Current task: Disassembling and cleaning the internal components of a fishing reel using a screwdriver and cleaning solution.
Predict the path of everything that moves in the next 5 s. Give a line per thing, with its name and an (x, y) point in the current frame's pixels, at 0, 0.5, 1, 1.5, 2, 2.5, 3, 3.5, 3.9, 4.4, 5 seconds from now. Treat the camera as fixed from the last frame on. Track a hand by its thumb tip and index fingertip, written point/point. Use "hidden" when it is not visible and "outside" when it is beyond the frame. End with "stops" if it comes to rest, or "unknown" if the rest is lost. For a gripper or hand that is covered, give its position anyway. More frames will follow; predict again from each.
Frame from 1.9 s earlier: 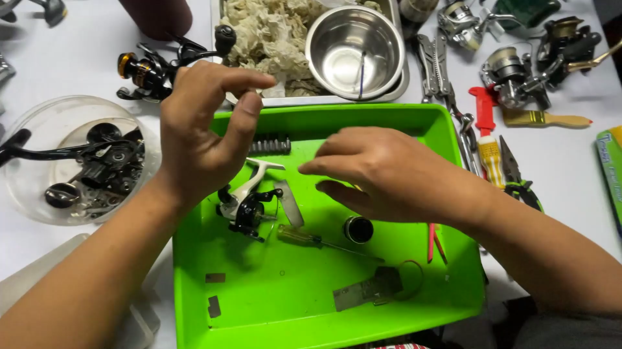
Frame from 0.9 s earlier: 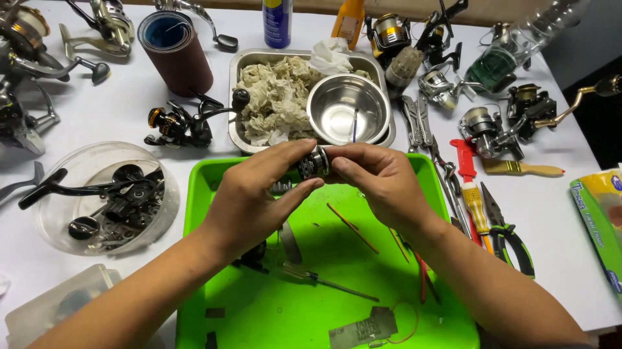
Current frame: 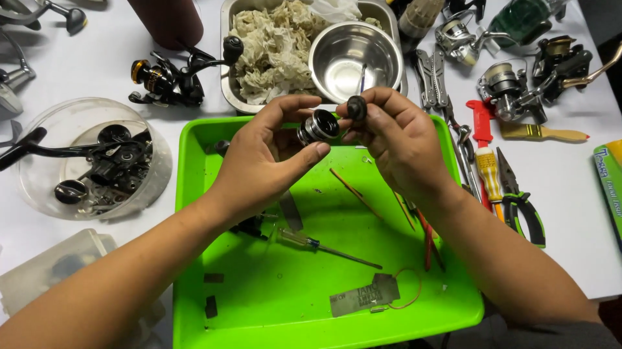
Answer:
black and silver reel spool: (319, 127) (319, 134) (318, 141) (318, 145) (323, 159) (313, 164) (349, 300) (332, 292) (321, 286) stops
small black drag knob: (356, 108) (358, 115) (355, 118) (359, 125) (356, 123) (359, 118) (356, 114) (349, 118) (345, 126) (338, 149) (197, 37)
left hand: (325, 149)/(320, 106) (328, 155)/(326, 116) (330, 163)/(324, 126) (328, 163)/(333, 128) (328, 174)/(329, 147) (309, 176)/(320, 147) (340, 293)/(338, 288) (319, 294)/(333, 283) (335, 160)/(329, 107) (341, 162)/(348, 130) (208, 53)/(209, 15)
right hand: (370, 112)/(358, 102) (368, 120)/(354, 96) (365, 119)/(346, 104) (368, 116)/(338, 110) (365, 118)/(341, 102) (368, 114)/(348, 103) (366, 116)/(347, 97) (366, 121)/(342, 104) (361, 129)/(340, 112) (347, 141)/(340, 121) (243, 261)/(236, 186)

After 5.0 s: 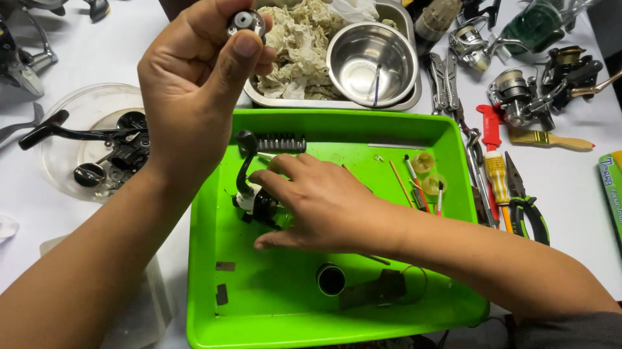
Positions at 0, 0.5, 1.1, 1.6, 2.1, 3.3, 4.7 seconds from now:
small black drag knob: (246, 23) (254, 28) (338, 159) (342, 171) (338, 165) (333, 129) (333, 128)
white and black fishing reel: (257, 197) (249, 256) (257, 286) (260, 280) stops
yellow screwdriver with orange shaft: (498, 184) (498, 184) (498, 184) (498, 184) (520, 169) (434, 114) (433, 112)
left hand: (251, 40)/(251, 6) (242, 36)/(258, 35) (342, 178)/(345, 155) (344, 190)/(349, 170) (344, 183)/(339, 160) (328, 136)/(340, 120) (330, 138)/(340, 120)
right hand: (259, 249)/(254, 176) (262, 283)/(247, 246) (312, 311)/(302, 261) (523, 173)/(530, 144) (512, 162)/(520, 136) (454, 120)/(497, 97) (453, 117)/(496, 94)

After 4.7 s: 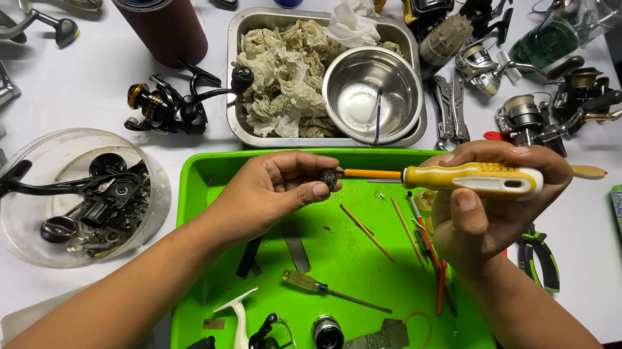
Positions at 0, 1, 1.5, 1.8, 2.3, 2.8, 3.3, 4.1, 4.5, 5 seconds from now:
small black drag knob: (328, 177) (335, 200) (334, 206) (333, 207) (337, 205) (342, 193) (312, 185) (314, 201) (318, 195) (309, 191)
yellow screwdriver with orange shaft: (442, 178) (413, 228) (410, 234) (408, 235) (411, 234) (410, 224) (382, 225) (380, 233) (381, 225) (381, 220)
left hand: (325, 192)/(336, 166) (334, 211)/(348, 184) (332, 217)/(345, 193) (331, 218)/(345, 193) (335, 219)/(348, 191) (335, 207)/(358, 177) (314, 192)/(321, 189) (312, 202)/(316, 200) (314, 196)/(320, 194) (308, 192)/(335, 187)
right hand: (466, 189)/(517, 167) (430, 238)/(409, 226) (415, 249)/(407, 224) (412, 251)/(406, 224) (415, 248)/(408, 221) (423, 241)/(409, 216) (393, 240)/(371, 215) (380, 246)/(377, 221) (378, 235)/(382, 219) (382, 233)/(384, 210)

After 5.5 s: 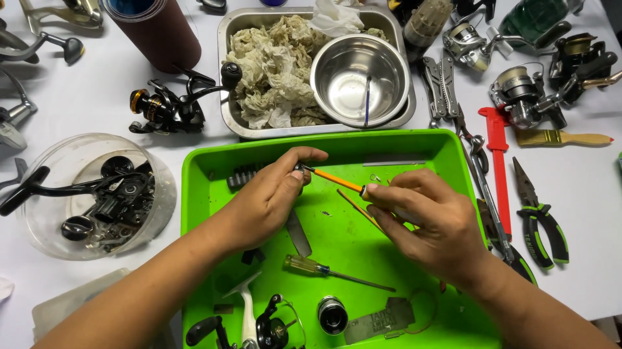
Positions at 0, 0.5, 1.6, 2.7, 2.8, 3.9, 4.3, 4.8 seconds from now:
small black drag knob: (300, 170) (299, 167) (302, 164) (306, 165) (306, 165) (308, 165) (309, 162) (312, 159)
yellow screwdriver with orange shaft: (371, 193) (372, 188) (379, 184) (382, 182) (384, 182) (388, 179) (391, 181) (395, 182)
left hand: (301, 172)/(324, 159) (300, 171)/(324, 152) (293, 168)/(323, 144) (300, 170)/(321, 130) (299, 170)/(320, 132) (308, 178)/(321, 133) (311, 174)/(323, 130) (311, 174)/(326, 135)
right hand: (371, 210)/(371, 191) (376, 209)/(383, 181) (391, 189)/(388, 164) (399, 190)/(394, 159) (393, 195)/(394, 160) (398, 196)/(404, 154) (406, 189)/(404, 156) (409, 199)/(413, 159)

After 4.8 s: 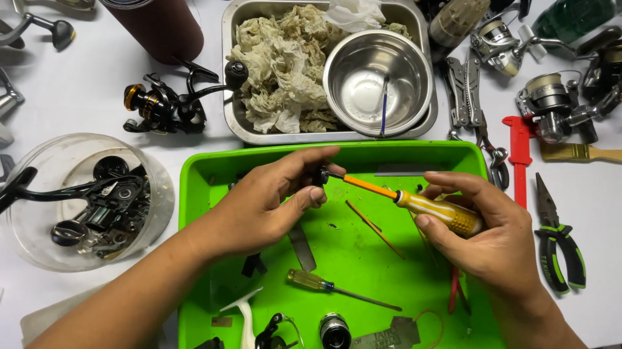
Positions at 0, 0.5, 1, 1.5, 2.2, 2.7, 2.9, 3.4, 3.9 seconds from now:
small black drag knob: (321, 175) (318, 180) (314, 191) (319, 208) (317, 205) (316, 206) (318, 191) stops
yellow screwdriver with orange shaft: (409, 201) (408, 202) (398, 208) (401, 224) (398, 222) (403, 219) (402, 222) (394, 226) (397, 226)
left hand: (319, 192)/(338, 149) (318, 195)/(339, 168) (313, 207)/(326, 186) (319, 223)/(330, 203) (316, 219)/(328, 200) (316, 219)/(327, 199) (314, 203)/(329, 177) (316, 200)/(331, 183) (317, 202)/(333, 184)
right hand: (422, 219)/(431, 177) (419, 220)/(426, 177) (406, 229)/(407, 183) (413, 239)/(405, 192) (408, 239)/(400, 203) (415, 234)/(406, 206) (412, 235)/(402, 213) (404, 237)/(395, 215) (409, 237)/(398, 216)

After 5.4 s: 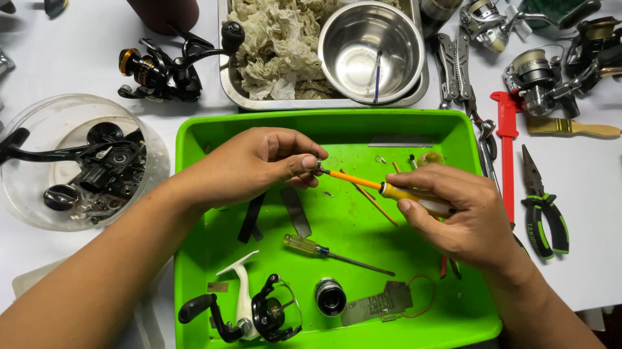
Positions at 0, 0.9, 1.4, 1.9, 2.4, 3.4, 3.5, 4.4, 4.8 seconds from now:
small black drag knob: (316, 167) (319, 161) (322, 156) (325, 155) (326, 157) (322, 154) (323, 154) (315, 158) (312, 160)
left hand: (315, 163)/(327, 158) (319, 157)/(334, 154) (321, 157)/(337, 147) (323, 155)/(339, 143) (324, 157)/(340, 142) (324, 148)/(338, 140) (323, 146)/(337, 141) (319, 148)/(325, 153) (319, 150)/(322, 156)
right hand: (400, 200)/(391, 181) (407, 200)/(387, 182) (409, 195)/(387, 182) (410, 199)/(394, 179) (411, 203)/(401, 181) (406, 201)/(401, 174) (401, 202)/(402, 174) (400, 195)/(391, 175) (400, 198)/(386, 170)

